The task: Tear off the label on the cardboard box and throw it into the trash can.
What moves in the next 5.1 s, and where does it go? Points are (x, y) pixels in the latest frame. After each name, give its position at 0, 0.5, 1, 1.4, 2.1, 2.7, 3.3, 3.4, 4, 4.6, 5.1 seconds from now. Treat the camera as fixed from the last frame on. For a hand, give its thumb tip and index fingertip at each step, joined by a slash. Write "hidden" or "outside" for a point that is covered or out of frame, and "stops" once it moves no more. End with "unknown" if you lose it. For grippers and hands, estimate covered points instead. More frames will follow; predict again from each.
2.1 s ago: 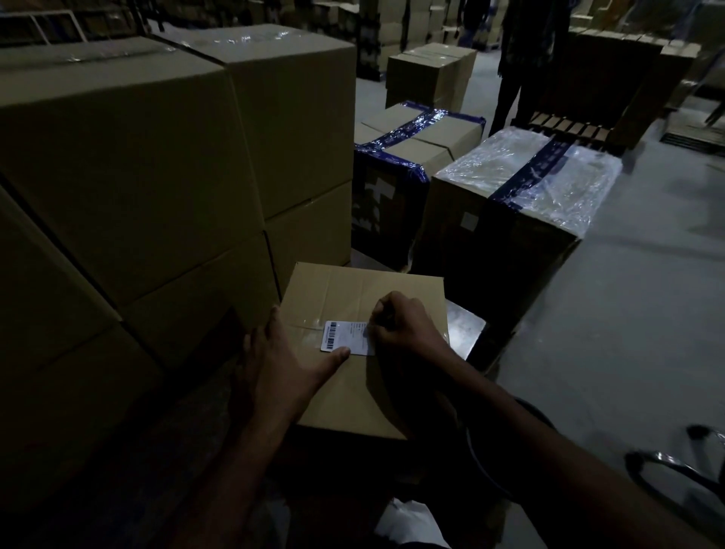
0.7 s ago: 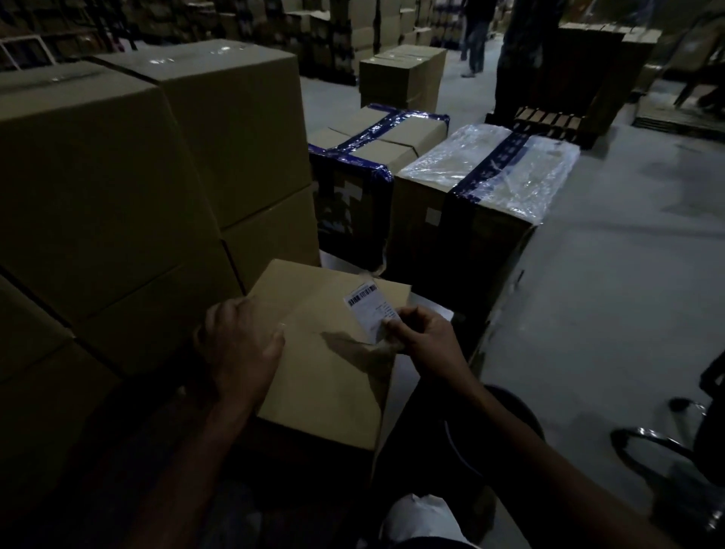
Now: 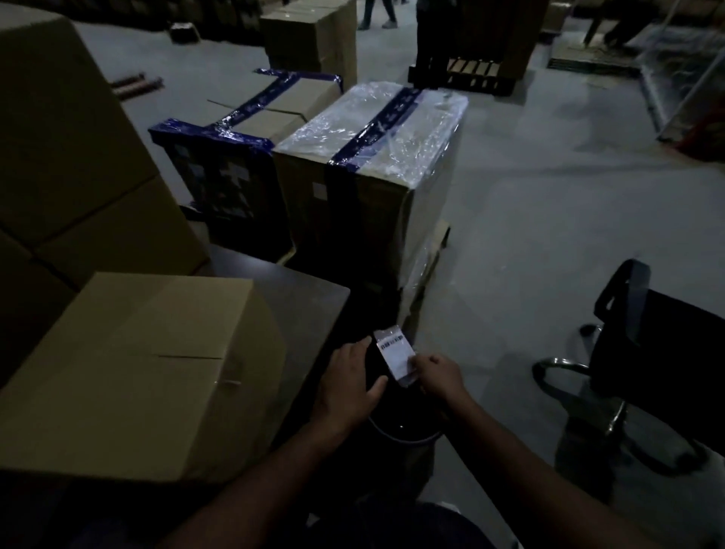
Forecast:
plain brown cardboard box: (147, 379) (147, 379) (147, 379) (172, 380) (149, 410) outside outside outside outside outside outside
white barcode label: (397, 354) (413, 370) hidden hidden hidden hidden hidden hidden hidden hidden hidden
left hand: (385, 377)/(367, 339) (409, 369)/(391, 338) (332, 323)/(295, 298) (230, 400)/(166, 409) (117, 529)/outside unknown
right hand: (414, 363)/(411, 369) (421, 375)/(438, 382) (322, 324)/(323, 313) (215, 324)/(218, 293) (210, 410)/(204, 337) outside outside outside outside outside outside

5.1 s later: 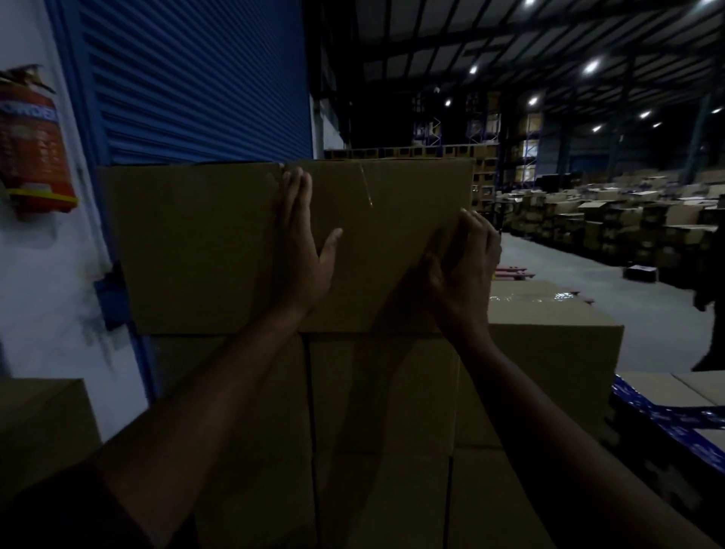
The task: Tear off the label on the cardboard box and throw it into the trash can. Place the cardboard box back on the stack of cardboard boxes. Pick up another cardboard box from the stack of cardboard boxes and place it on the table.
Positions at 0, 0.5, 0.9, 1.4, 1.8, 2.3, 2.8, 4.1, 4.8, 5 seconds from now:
plain brown cardboard box: (383, 247) (397, 316) stops
plain brown cardboard box: (43, 430) (43, 430) (43, 430) (43, 430) (43, 430) outside outside outside outside outside
left hand: (337, 225)/(300, 177) (273, 387)/(239, 342) (74, 497)/(32, 460) outside outside outside outside outside outside outside
right hand: (431, 258)/(463, 213) (304, 386)/(315, 338) (114, 491)/(130, 433) outside outside outside outside outside outside outside

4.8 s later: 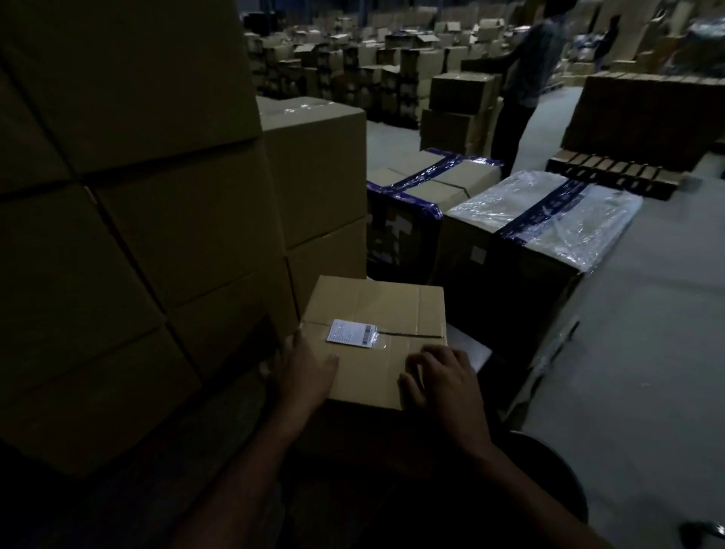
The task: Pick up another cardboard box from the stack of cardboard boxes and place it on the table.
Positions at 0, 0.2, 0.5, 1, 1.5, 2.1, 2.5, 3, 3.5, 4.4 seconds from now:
plain brown cardboard box: (374, 360) (388, 350) (395, 355) (399, 353) (400, 358) (401, 358) (402, 357) (402, 358) (400, 356) (388, 356)
white barcode label: (352, 334) (365, 323) (371, 325) (367, 323) (363, 321) (362, 320) (362, 320) (358, 320) (364, 322) (369, 324)
left hand: (338, 349)/(299, 326) (367, 325)/(314, 302) (369, 319)/(318, 297) (373, 324)/(319, 293) (373, 323)/(319, 291) (375, 321)/(320, 291) (372, 321)/(320, 290) (371, 320)/(319, 291) (374, 320)/(318, 290) (352, 322)/(311, 297)
right hand: (401, 377)/(410, 366) (407, 360)/(418, 360) (403, 343)/(405, 337) (382, 330)/(384, 322) (375, 327)/(379, 320) (377, 314)/(372, 310) (373, 311)/(362, 299) (372, 312)/(368, 302) (382, 318)/(380, 306) (405, 348)/(394, 335)

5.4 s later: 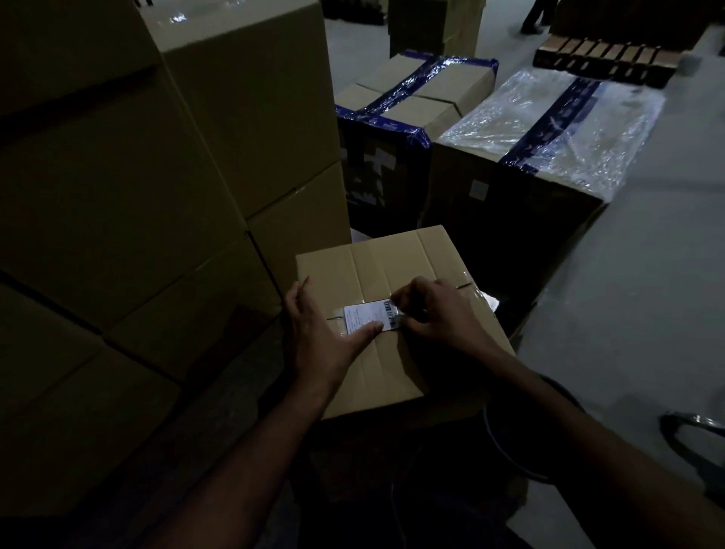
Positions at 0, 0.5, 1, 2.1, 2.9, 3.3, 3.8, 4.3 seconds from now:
white barcode label: (372, 317) (372, 317) (373, 317) (379, 325) (379, 326) (380, 325) (379, 322) (388, 323)
left hand: (379, 323)/(309, 274) (379, 325)/(308, 275) (379, 324)/(310, 273) (383, 325)/(314, 276) (383, 325)/(312, 276) (382, 323)/(312, 275) (345, 318)/(283, 289) (383, 326)/(304, 279)
right hand: (397, 319)/(400, 305) (402, 316)/(405, 302) (403, 311)/(414, 303) (395, 317)/(402, 302) (404, 320)/(403, 311) (414, 328)/(412, 320) (410, 313)/(411, 303) (402, 311)/(402, 298)

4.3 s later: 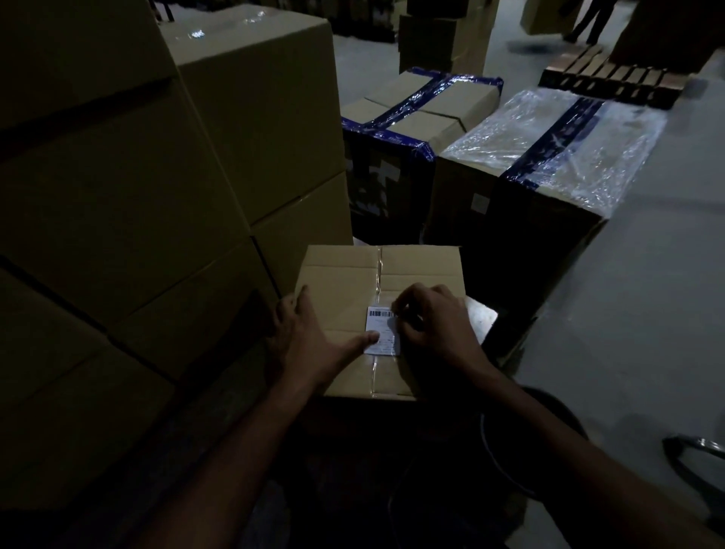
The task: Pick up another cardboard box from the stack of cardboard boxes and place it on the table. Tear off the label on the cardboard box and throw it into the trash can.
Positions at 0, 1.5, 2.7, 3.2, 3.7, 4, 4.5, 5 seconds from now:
plain brown cardboard box: (379, 337) (364, 333) (369, 332) (369, 334) (373, 332) (363, 330) stops
white barcode label: (383, 331) (383, 314) (385, 313) (380, 308) (428, 324) (517, 363) (599, 433) hidden
left hand: (377, 333)/(303, 285) (377, 351)/(326, 300) (374, 318)/(333, 287) (340, 310)/(336, 288) (352, 306)/(346, 285) (504, 364)/(483, 311) (575, 439)/(566, 389) (572, 396)/(553, 352)
right hand: (397, 319)/(398, 306) (408, 296)/(408, 287) (387, 323)/(409, 293) (389, 301)/(391, 313) (448, 323)/(446, 328) (533, 380)/(531, 378) (608, 453)/(608, 452) (578, 431)/(588, 447)

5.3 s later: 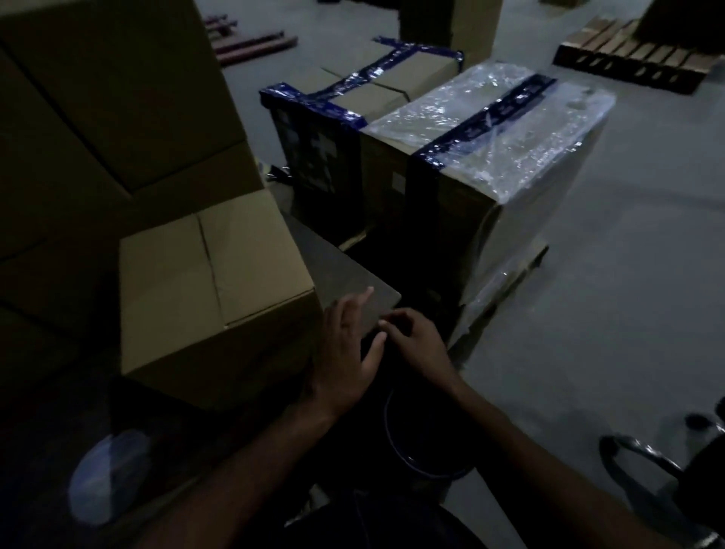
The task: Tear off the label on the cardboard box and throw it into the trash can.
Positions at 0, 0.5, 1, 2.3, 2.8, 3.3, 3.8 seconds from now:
plain brown cardboard box: (217, 297) (229, 301) (242, 298) outside outside outside outside
left hand: (384, 329)/(369, 285) (220, 308)/(176, 288) (188, 329)/(136, 318) outside outside outside outside
right hand: (381, 324)/(381, 321) (264, 293)/(269, 266) (280, 320)/(297, 251) outside outside outside outside

